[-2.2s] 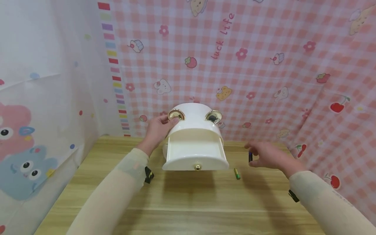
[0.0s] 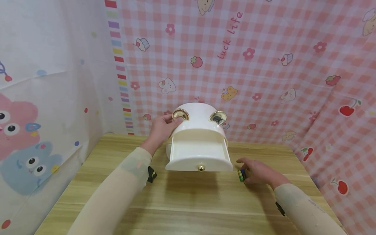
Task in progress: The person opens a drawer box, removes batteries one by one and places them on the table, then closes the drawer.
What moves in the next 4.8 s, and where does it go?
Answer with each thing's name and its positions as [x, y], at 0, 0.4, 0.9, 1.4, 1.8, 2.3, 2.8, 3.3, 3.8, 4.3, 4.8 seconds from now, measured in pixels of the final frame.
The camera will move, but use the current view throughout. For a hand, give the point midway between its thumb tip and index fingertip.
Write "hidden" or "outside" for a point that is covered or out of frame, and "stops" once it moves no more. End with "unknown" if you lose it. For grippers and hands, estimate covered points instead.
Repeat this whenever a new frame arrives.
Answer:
right hand: [238, 170] [237, 171] [235, 175] [235, 173] [238, 165] [230, 168] [213, 178] [200, 181] [197, 171] [197, 166] [196, 162]

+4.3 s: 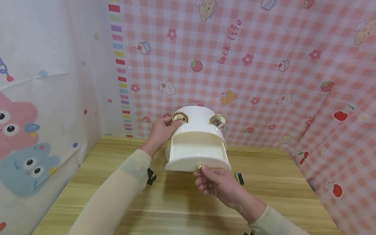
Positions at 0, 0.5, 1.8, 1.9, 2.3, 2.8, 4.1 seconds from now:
white arched drawer with gold knob: [199, 161] [198, 157] [197, 148] [197, 147] [197, 144] [197, 142] [198, 140]
right hand: [196, 168] [196, 164] [195, 154] [195, 153] [194, 150] stops

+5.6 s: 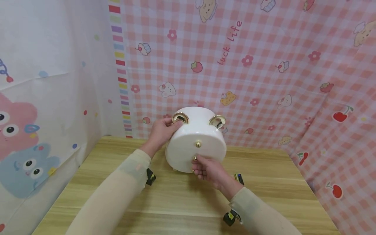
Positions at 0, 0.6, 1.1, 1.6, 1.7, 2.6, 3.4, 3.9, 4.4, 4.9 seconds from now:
white rectangular drawer with gold knob: [195, 158] [195, 158] [196, 159] [196, 160] [196, 161] [197, 164] [197, 167] [197, 169] stops
right hand: [193, 157] [192, 158] [192, 160] [192, 163] [192, 163] [192, 171] [194, 175] [193, 177] [193, 179] [193, 182]

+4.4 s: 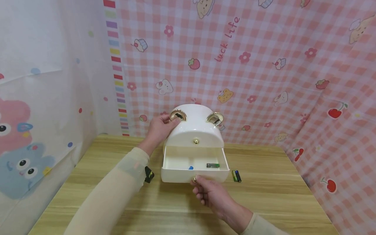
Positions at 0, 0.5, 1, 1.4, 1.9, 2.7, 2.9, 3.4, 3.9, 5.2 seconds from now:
right hand: [191, 177] [191, 179] [192, 180] [191, 182] [188, 183] [212, 148] [212, 147] [209, 161] stops

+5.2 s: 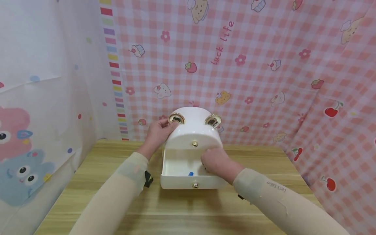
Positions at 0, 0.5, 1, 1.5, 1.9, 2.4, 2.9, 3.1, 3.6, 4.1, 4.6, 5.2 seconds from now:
green and black battery: hidden hidden hidden [206, 165] [207, 166] [207, 166] [206, 166] [206, 166] [204, 165] [201, 164] [214, 156] [251, 159]
right hand: [208, 163] [207, 160] [208, 163] [208, 166] [209, 167] [207, 167] [206, 167] [205, 168] [200, 168] [197, 165] [211, 155] [243, 155]

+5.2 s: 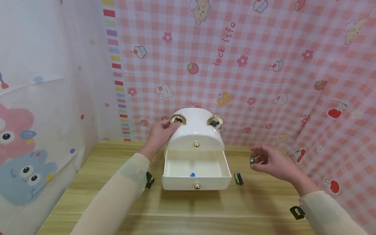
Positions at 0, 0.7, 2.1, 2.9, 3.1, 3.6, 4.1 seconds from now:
green and black battery: [253, 161] [254, 176] [243, 176] stops
right hand: [246, 156] [248, 172] [238, 174] [238, 175] [238, 175] [237, 171] [242, 161]

